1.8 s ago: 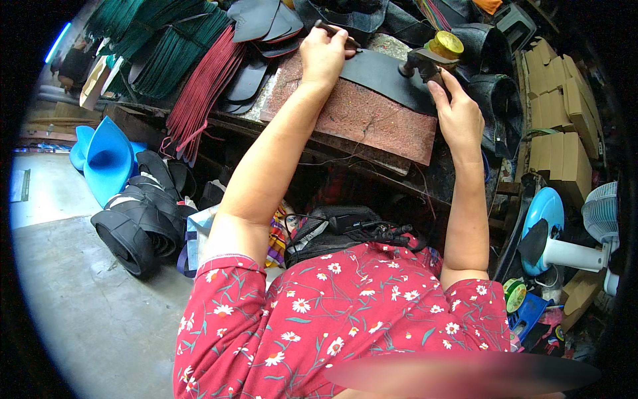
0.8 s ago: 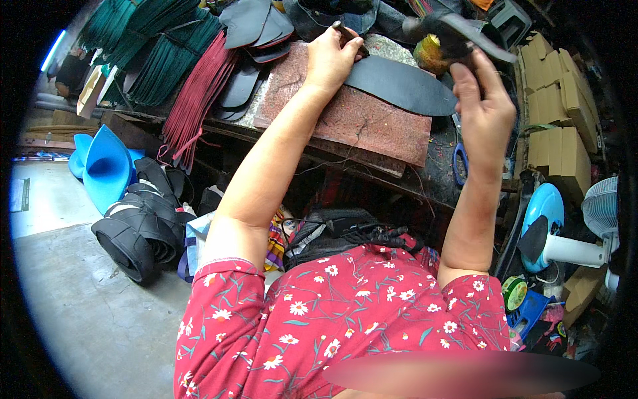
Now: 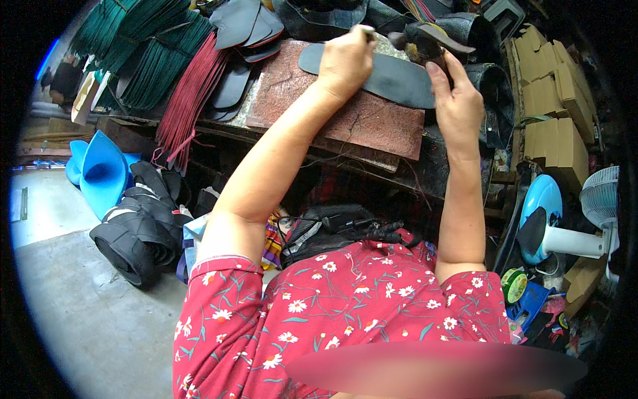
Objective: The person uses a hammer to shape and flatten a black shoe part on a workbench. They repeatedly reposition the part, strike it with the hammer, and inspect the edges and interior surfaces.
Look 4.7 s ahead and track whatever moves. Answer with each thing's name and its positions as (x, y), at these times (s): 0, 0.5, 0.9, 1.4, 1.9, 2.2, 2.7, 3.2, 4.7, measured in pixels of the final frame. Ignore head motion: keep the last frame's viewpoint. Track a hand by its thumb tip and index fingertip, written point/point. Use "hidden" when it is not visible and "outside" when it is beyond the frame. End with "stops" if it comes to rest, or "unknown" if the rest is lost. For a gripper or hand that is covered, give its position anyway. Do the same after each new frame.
claw hammer with wooden handle: (431, 48) (432, 49) (427, 49) (430, 65) (413, 43) (474, 31) (472, 36) (472, 38) (486, 37)
small metal hole punch: (369, 35) (367, 33) (383, 42) (324, 33) (344, 30) (335, 31) (341, 32) (351, 34) (334, 34)
left hand: (374, 43)/(367, 36) (375, 41)/(368, 35) (388, 50)/(381, 43) (337, 35)/(335, 35) (351, 36)/(344, 29) (349, 35)/(344, 34) (355, 34)/(350, 32) (363, 37)/(360, 35) (351, 37)/(345, 36)
right hand: (428, 62)/(439, 54) (430, 63)/(440, 52) (427, 69)/(441, 54) (432, 81)/(442, 75) (412, 59)/(424, 49) (465, 55)/(469, 35) (465, 58)/(471, 40) (468, 63)/(472, 46) (476, 58)/(478, 35)

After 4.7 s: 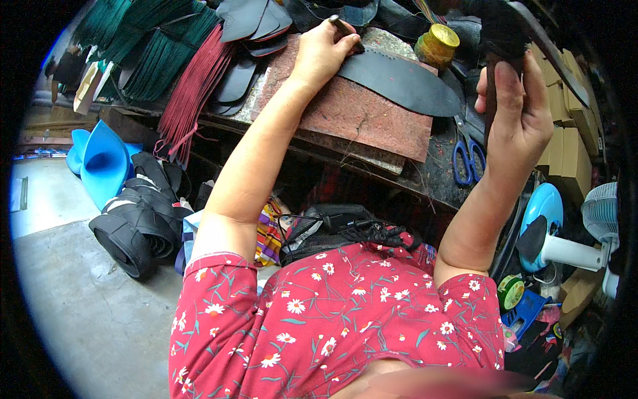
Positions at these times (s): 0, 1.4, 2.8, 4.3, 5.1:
claw hammer with wooden handle: (501, 45) (455, 59) (451, 55) (489, 39) (437, 71)
right hand: (490, 66)/(493, 42) (452, 71)/(462, 65) (450, 69)/(461, 61) (471, 57)/(475, 35) (434, 81)/(445, 75)

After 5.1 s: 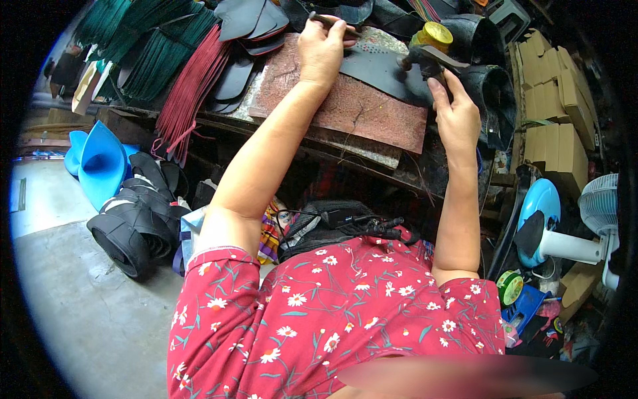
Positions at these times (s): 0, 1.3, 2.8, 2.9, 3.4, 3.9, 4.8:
claw hammer with wooden handle: (432, 68) (391, 122) (383, 21) (380, 20) (376, 21) (392, 44) (392, 44)
small metal hole punch: (331, 24) (348, 31) (258, 79) (266, 76) (261, 135) (208, 169) (216, 160)
black leather insole: (379, 72) (382, 68) (243, 14) stops
reddish-brown cutting board: (343, 100) (343, 100) (343, 100) (343, 100) (336, 106) (290, 143) (214, 233)
left hand: (353, 27)/(350, 25) (351, 63)/(338, 38) (280, 88)/(251, 86) (287, 96)/(261, 89) (297, 136)/(274, 138) (235, 165)/(219, 170) (180, 269)/(170, 271)
right hand: (429, 78)/(440, 72) (407, 138)/(403, 108) (388, 30)/(394, 11) (384, 26)/(396, 1) (382, 31)/outside (406, 111)/(414, 87) (307, 156)/(291, 126)

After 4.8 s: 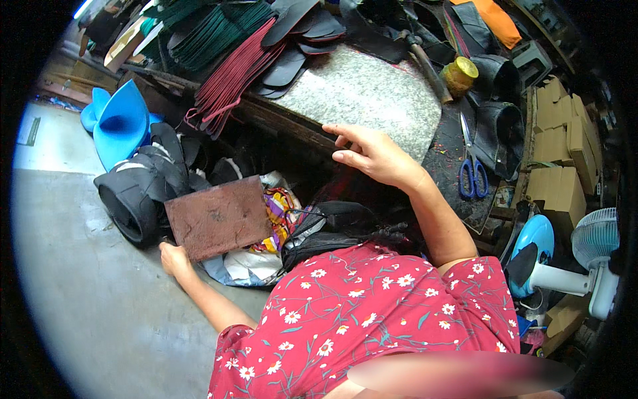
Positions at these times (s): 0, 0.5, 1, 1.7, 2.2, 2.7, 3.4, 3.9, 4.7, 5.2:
claw hammer with wooden handle: (427, 68) (427, 68) (399, 56) (403, 58) (405, 58) (414, 48) (426, 33) (426, 42) (425, 57) (425, 57)
small metal hole punch: (248, 141) (251, 138) (370, 50) hidden hidden hidden hidden hidden hidden hidden
reddish-brown cutting board: (219, 217) (241, 203) stops
black leather shoe upper: (377, 22) (377, 22) (371, 5) (383, 8) (385, 12) (390, 25) stops
left hand: (177, 245)/(167, 246) (271, 140)/(249, 138) (362, 53)/(366, 50) (371, 36)/(376, 33) (374, 40)/(381, 39) (357, 42)/(367, 39) (433, 115)/(434, 101) (423, 155)/(430, 131) (334, 104)/(319, 70) (365, 157)/(373, 131)
right hand: (336, 154)/(326, 124) (379, 55)/(373, 33) (399, 20)/(390, 7) (407, 29)/outside (405, 31)/outside (402, 60)/(415, 28) (434, 34)/(426, 24) (423, 52)/(414, 37) (350, 171)/(339, 149) (424, 186)/(424, 167)

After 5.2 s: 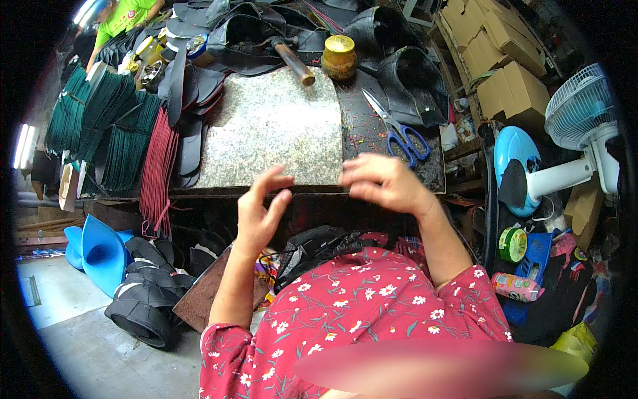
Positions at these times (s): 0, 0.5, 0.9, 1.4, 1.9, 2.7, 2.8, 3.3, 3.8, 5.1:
blue-handled scissors: (397, 130) (388, 124) (400, 126) (405, 113) (413, 119) stops
left hand: (286, 192)/(280, 165) (347, 129)/(347, 101) (380, 148)/(357, 106) (403, 157)/(387, 114) (336, 141)/(332, 126) (347, 215)/(351, 178) (330, 227)/(337, 197) (306, 141)/(304, 122) (266, 108)/(297, 119) (228, 176)/(222, 180)
right hand: (353, 188)/(344, 169) (384, 149)/(392, 115) (399, 145)/(410, 122) (412, 126)/(416, 104) (362, 189)/(354, 171) (360, 184)/(363, 147) (355, 211)/(352, 177) (365, 112)/(291, 111) (310, 142)/(276, 110) (305, 174)/(285, 164)

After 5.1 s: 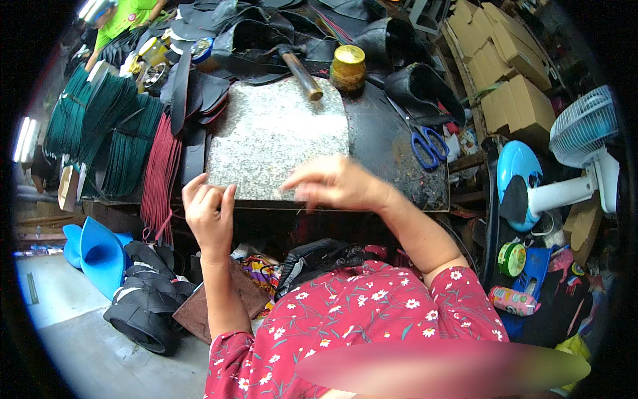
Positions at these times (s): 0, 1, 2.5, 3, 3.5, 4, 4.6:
black leather shoe upper: (385, 45) (385, 45) (385, 45) (424, 26) (471, 21) (370, 75) (274, 123)
left hand: (231, 189)/(225, 192) (307, 152)/(287, 128) (337, 92)/(349, 70) (375, 42)/(375, 38) (367, 42)/(367, 28) (313, 105)/(319, 74) (253, 149)/(250, 132)
right hand: (309, 191)/(289, 181) outside (431, 49)/(419, 30) (446, 7)/outside outside unknown

